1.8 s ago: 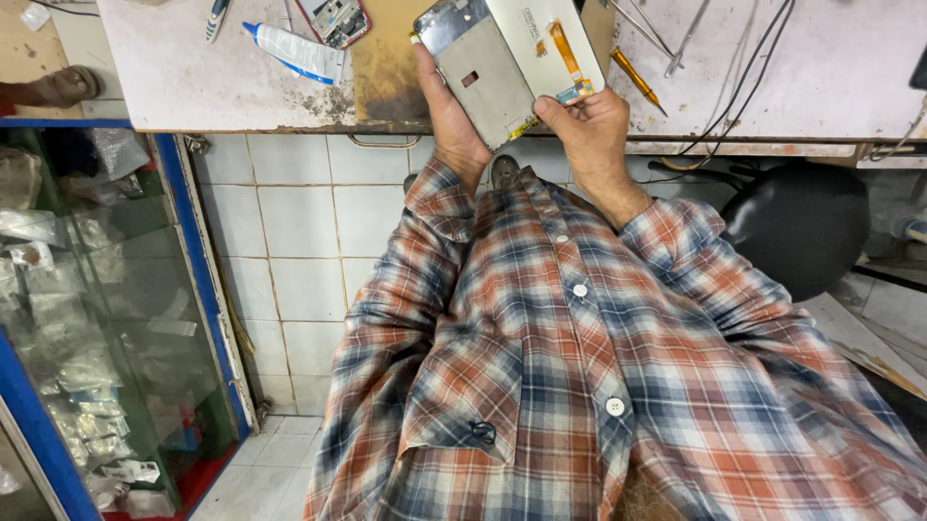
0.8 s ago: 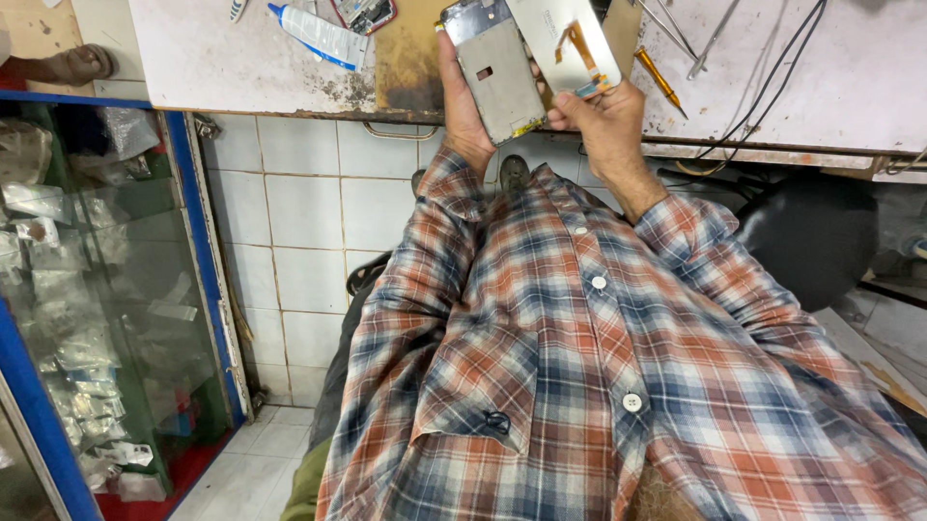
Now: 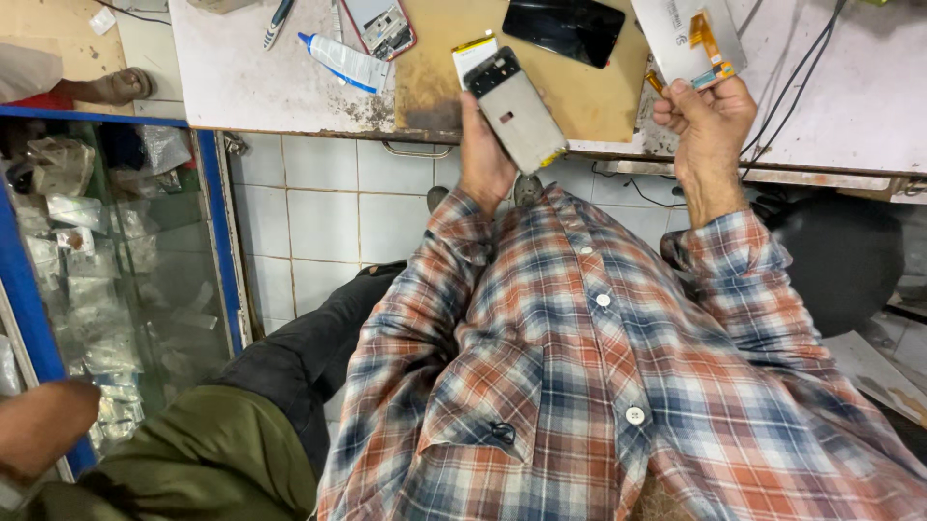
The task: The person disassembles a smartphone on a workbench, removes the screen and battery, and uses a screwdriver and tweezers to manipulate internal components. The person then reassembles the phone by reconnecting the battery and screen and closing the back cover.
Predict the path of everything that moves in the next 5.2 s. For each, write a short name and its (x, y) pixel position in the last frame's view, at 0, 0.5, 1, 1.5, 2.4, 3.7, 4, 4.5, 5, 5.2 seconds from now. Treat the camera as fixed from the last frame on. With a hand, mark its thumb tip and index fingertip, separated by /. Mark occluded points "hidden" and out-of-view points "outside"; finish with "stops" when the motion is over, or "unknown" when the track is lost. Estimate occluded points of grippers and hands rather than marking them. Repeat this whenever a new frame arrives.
grey metal phone frame: (514, 111) (562, 101) (569, 111) (567, 94) stops
cracked phone screen with silver back: (687, 29) (655, 41) (655, 39) (652, 32) (528, 93) (536, 85) (538, 82) (559, 105) (542, 99) (542, 95)
left hand: (461, 93)/(517, 76) (525, 97)/(554, 88) (553, 136)/(551, 121) (563, 137)/(567, 139) (498, 111)/(509, 108) (507, 105)/(513, 115) (507, 98)/(518, 93) (449, 99)/(506, 94) (484, 118)/(500, 113) (487, 119)/(503, 112)
right hand: (677, 79)/(683, 78) (658, 90)/(663, 85) (662, 90)/(668, 87) (663, 90)/(667, 86) (587, 135)/(581, 111) (605, 113)/(598, 106) (597, 111)/(597, 96) (637, 108)/(632, 105) (664, 99)/(664, 70) (633, 121)/(636, 93)

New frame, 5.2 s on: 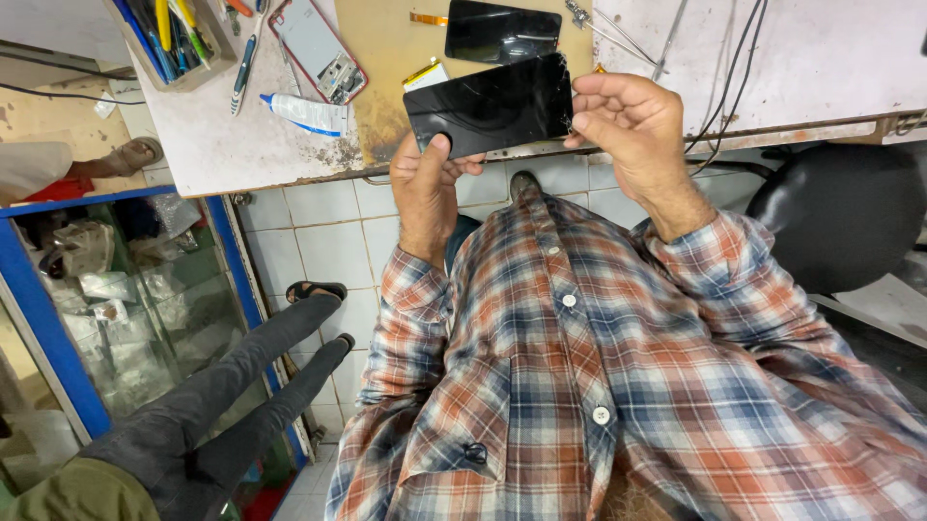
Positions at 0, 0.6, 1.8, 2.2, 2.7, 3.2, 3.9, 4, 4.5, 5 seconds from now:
cracked phone screen with silver back: (488, 106) (493, 106) (526, 189) (525, 186) (520, 183) (520, 186) (518, 180) (517, 178) (515, 161) (441, 97)
left hand: (439, 137)/(455, 127) (446, 134)/(461, 126) (510, 147)/(520, 142) (508, 148)/(515, 138) (507, 155)/(512, 145) (503, 148)/(510, 141) (502, 145)/(509, 138) (502, 146)/(509, 137) (505, 148)/(504, 135) (373, 72)/(385, 79)
right hand: (581, 115)/(578, 87) (574, 114)/(573, 89) (532, 138)/(512, 112) (532, 133)/(525, 110) (531, 142)/(520, 116) (523, 133)/(512, 114) (519, 133)/(506, 110) (519, 133)/(512, 108) (527, 137)/(520, 113) (606, 42)/(615, 63)

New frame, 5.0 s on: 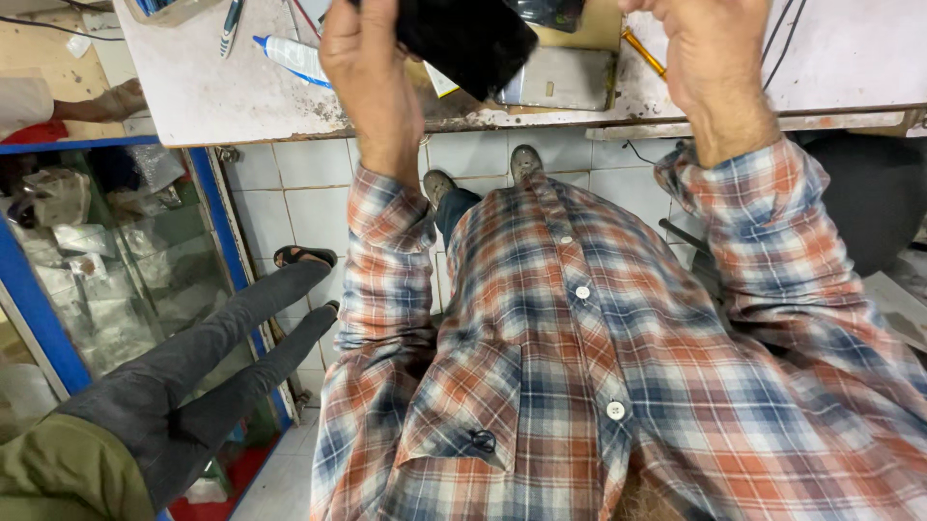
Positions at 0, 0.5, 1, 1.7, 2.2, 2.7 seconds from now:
grey metal phone frame: (559, 78) (557, 62) (558, 59) (553, 52) (571, 56) (576, 41)
cracked phone screen with silver back: (456, 32) (408, 108) (422, 110) (460, 116) (455, 113) (519, 95)
left hand: outside/(393, 5) (360, 114)/(376, 113) (374, 110)/(390, 107) (418, 107)/(432, 110) (412, 104)/(430, 106) (484, 65)/(501, 69)
right hand: outside/(661, 1) (587, 86)/(590, 56) (573, 92)/(578, 40) (558, 76)/(562, 20) (564, 46)/(564, 16) (594, 37)/outside

